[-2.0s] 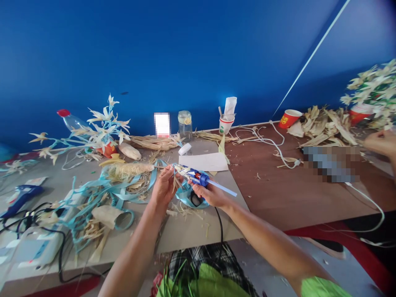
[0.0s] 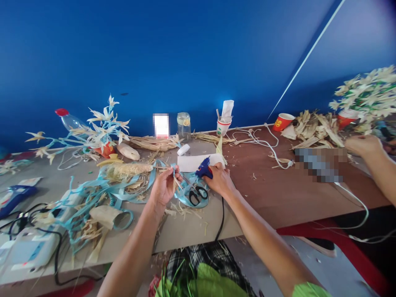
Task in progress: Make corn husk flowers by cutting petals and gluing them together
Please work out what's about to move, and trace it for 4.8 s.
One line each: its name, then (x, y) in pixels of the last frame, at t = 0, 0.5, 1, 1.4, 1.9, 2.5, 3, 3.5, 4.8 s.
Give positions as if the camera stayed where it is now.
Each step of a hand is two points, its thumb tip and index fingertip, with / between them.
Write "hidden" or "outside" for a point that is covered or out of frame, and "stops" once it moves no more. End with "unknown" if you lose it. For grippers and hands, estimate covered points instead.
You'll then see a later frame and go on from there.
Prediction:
blue hot glue gun: (204, 169) (204, 168) (211, 163) stops
corn husk flower on a blue stem: (176, 176) (181, 179) (179, 175) (182, 173) (189, 170) (188, 173) (187, 175) (191, 172) (194, 163)
left hand: (175, 169)/(176, 169) (178, 172)/(176, 172) (179, 170)/(178, 171) (179, 172)/(182, 167) (168, 166)/(170, 165) (183, 175)/(183, 172) (184, 173)/(183, 180) (187, 178)/(186, 181) (189, 176)/(190, 178)
right hand: (205, 177)/(208, 170) (204, 171)/(206, 164) (180, 183)/(182, 179) (185, 178)/(183, 180) (193, 173)/(191, 174) (194, 173)/(191, 175) (192, 175)/(190, 177) (193, 170)/(189, 166) (190, 169)/(193, 170)

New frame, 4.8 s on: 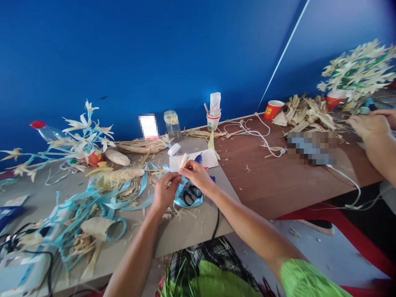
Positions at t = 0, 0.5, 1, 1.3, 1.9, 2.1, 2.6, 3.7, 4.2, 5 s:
blue hot glue gun: (199, 161) (199, 161) (199, 161) (199, 161) (199, 161) (199, 161) (199, 161) (196, 166) (194, 162) (180, 168)
corn husk flower on a blue stem: (183, 163) (184, 165) (188, 166) (181, 164) (185, 163) (185, 162) (186, 164) (160, 156) (153, 158) (151, 157)
left hand: (180, 177)/(181, 179) (182, 180)/(182, 183) (180, 178)/(182, 181) (181, 177)/(182, 182) (182, 180)/(183, 183) (181, 180)/(181, 183) (180, 179)/(180, 183) (161, 171)/(166, 175) (158, 170)/(162, 174) (162, 171)/(164, 172)
right hand: (179, 170)/(183, 170) (179, 174)/(180, 174) (179, 172)/(185, 174) (180, 173)/(182, 175) (181, 170)/(186, 173) (180, 170)/(185, 173) (180, 167)/(187, 172) (197, 173)/(203, 162) (197, 168)/(199, 165) (179, 175)/(177, 177)

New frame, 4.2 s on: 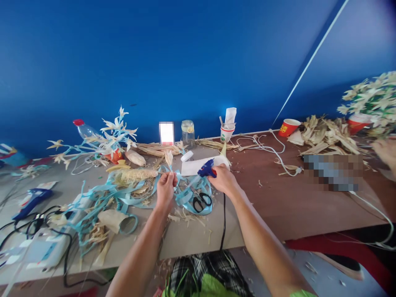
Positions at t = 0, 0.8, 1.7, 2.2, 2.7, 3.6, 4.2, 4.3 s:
blue hot glue gun: (207, 169) (199, 171) (198, 174) (199, 174) (196, 175) (199, 174) stops
right hand: (209, 176)/(211, 172) (194, 179)/(191, 180) (192, 181)/(190, 181) (192, 181)/(189, 181) (191, 183)/(189, 181) (192, 181)/(190, 182) stops

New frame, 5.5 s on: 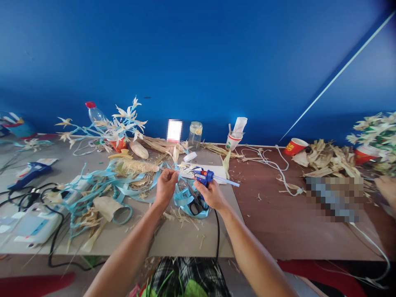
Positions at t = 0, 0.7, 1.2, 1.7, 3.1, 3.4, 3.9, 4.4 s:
blue hot glue gun: (204, 177) (208, 171) (210, 173) (237, 171) stops
corn husk flower on a blue stem: (175, 156) (169, 156) (171, 156) (178, 159) (182, 164) (188, 164) (194, 166) (191, 165)
left hand: (178, 172)/(177, 176) (176, 171)/(176, 176) (175, 171)/(177, 179) (182, 175)/(181, 179) (184, 177)/(183, 183) (186, 178)/(185, 185) stops
right hand: (195, 182)/(192, 183) (204, 175)/(206, 173) (208, 179)/(216, 176) (200, 162)/(198, 161) (201, 169)/(201, 174) (204, 163)/(200, 167) (201, 169)/(199, 162) (199, 172)/(197, 172)

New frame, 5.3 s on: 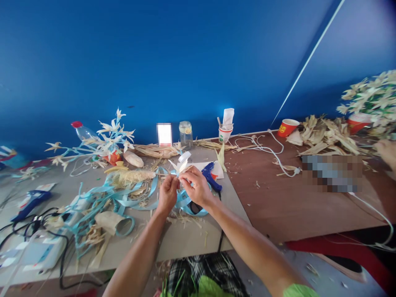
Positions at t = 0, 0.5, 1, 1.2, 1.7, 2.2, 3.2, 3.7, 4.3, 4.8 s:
corn husk flower on a blue stem: (179, 168) (183, 168) (183, 169) (182, 170) (182, 169) (183, 170) (189, 175) (184, 172) (184, 174) (182, 175)
right hand: (182, 179)/(178, 181) (192, 169)/(192, 171) (184, 178)/(182, 180) (181, 181)/(179, 183) (182, 184)/(179, 180) (188, 170)/(190, 175) (189, 171)/(194, 176) (195, 164)/(188, 172) (182, 178)/(187, 180) (181, 181)/(186, 181)

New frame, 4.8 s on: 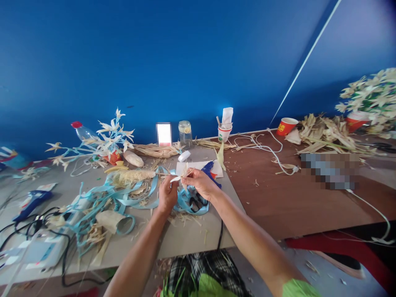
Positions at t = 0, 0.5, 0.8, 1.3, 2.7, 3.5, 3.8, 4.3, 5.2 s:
corn husk flower on a blue stem: (182, 174) (180, 170) (179, 167) (177, 167) (190, 164) (187, 167) (187, 167) (187, 169) (185, 169)
left hand: (177, 181)/(179, 183) (176, 178)/(177, 185) (178, 177)/(178, 184) (177, 176)/(179, 183) (177, 175)/(182, 175) (184, 178)/(185, 181) (180, 177)/(185, 178) (187, 182)/(183, 183) (184, 180)/(181, 183)
right hand: (181, 180)/(185, 179) (194, 163)/(190, 172) (181, 176)/(181, 174) (188, 171)/(189, 167) (189, 168)/(192, 170) (185, 172)/(189, 174) (185, 171)/(188, 173) (183, 175)/(190, 177) (184, 176)/(182, 172)

